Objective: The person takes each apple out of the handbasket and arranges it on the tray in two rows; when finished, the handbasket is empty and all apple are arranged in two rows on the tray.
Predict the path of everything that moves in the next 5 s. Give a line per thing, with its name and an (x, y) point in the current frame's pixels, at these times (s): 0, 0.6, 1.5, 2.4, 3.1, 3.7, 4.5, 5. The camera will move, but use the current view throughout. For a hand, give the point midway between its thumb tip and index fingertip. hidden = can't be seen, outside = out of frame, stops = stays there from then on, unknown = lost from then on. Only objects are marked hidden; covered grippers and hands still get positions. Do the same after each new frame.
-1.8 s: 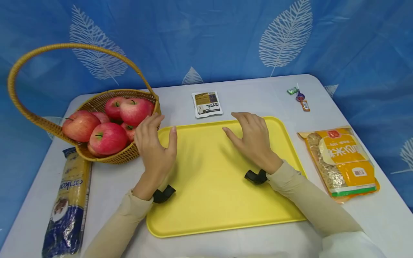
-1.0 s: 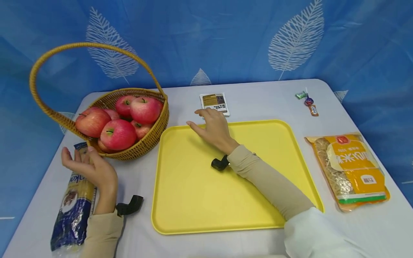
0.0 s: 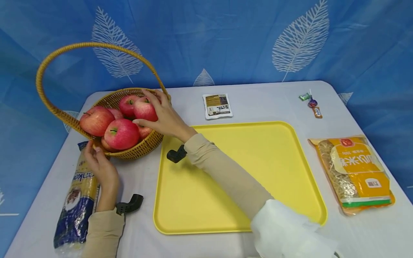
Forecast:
red apple: (146, 110) (146, 110) (146, 113) (157, 128) (172, 139) stops
right hand: (139, 105) (137, 105) (138, 114) (149, 134) (166, 146) (164, 147) (149, 140) (128, 137)

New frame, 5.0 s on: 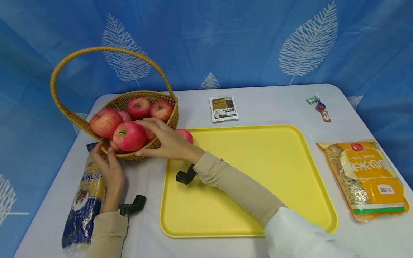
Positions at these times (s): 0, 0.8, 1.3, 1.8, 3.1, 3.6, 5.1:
red apple: (130, 136) (130, 136) (131, 137) (132, 135) (139, 134) (160, 129) (218, 136)
right hand: (137, 139) (129, 130) (128, 134) (128, 138) (137, 138) (159, 133) (219, 138)

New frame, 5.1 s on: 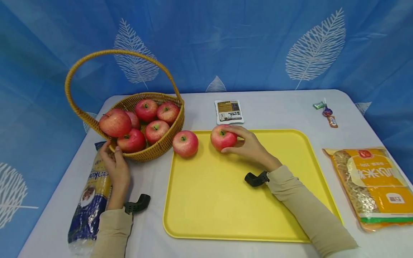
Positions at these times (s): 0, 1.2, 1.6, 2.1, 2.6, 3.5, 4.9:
right hand: (224, 140) (226, 139) (230, 135) (234, 122) (208, 121) (160, 122) (149, 132)

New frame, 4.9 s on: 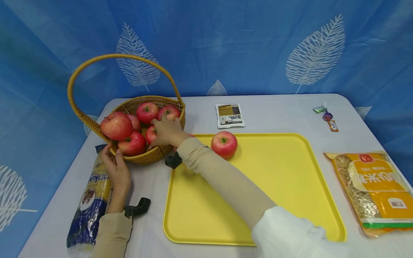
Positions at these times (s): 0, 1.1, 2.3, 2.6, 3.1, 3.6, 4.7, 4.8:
red apple: (155, 134) (155, 128) (158, 122) (163, 124) (177, 130) (211, 124) (264, 146) (262, 146)
right hand: (150, 134) (151, 126) (153, 118) (157, 121) (170, 130) (205, 124) (258, 146) (257, 145)

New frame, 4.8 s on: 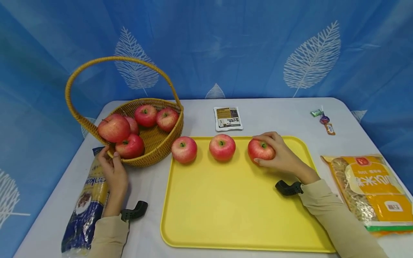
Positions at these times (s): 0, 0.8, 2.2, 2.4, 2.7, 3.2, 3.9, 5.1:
right hand: (256, 149) (259, 147) (241, 141) (221, 141) (190, 143) (151, 141) (121, 122) (113, 125)

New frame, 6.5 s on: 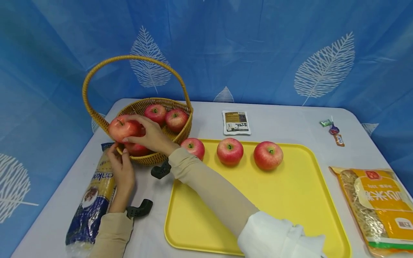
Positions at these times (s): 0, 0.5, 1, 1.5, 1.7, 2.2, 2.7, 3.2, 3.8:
large red-orange apple: (125, 130) (129, 128) (133, 130) (144, 135) (148, 136) (165, 140) (210, 127) (277, 133) (317, 155)
right hand: (125, 129) (126, 126) (131, 128) (145, 136) (150, 137) (168, 143) (215, 132) (284, 137) (323, 161)

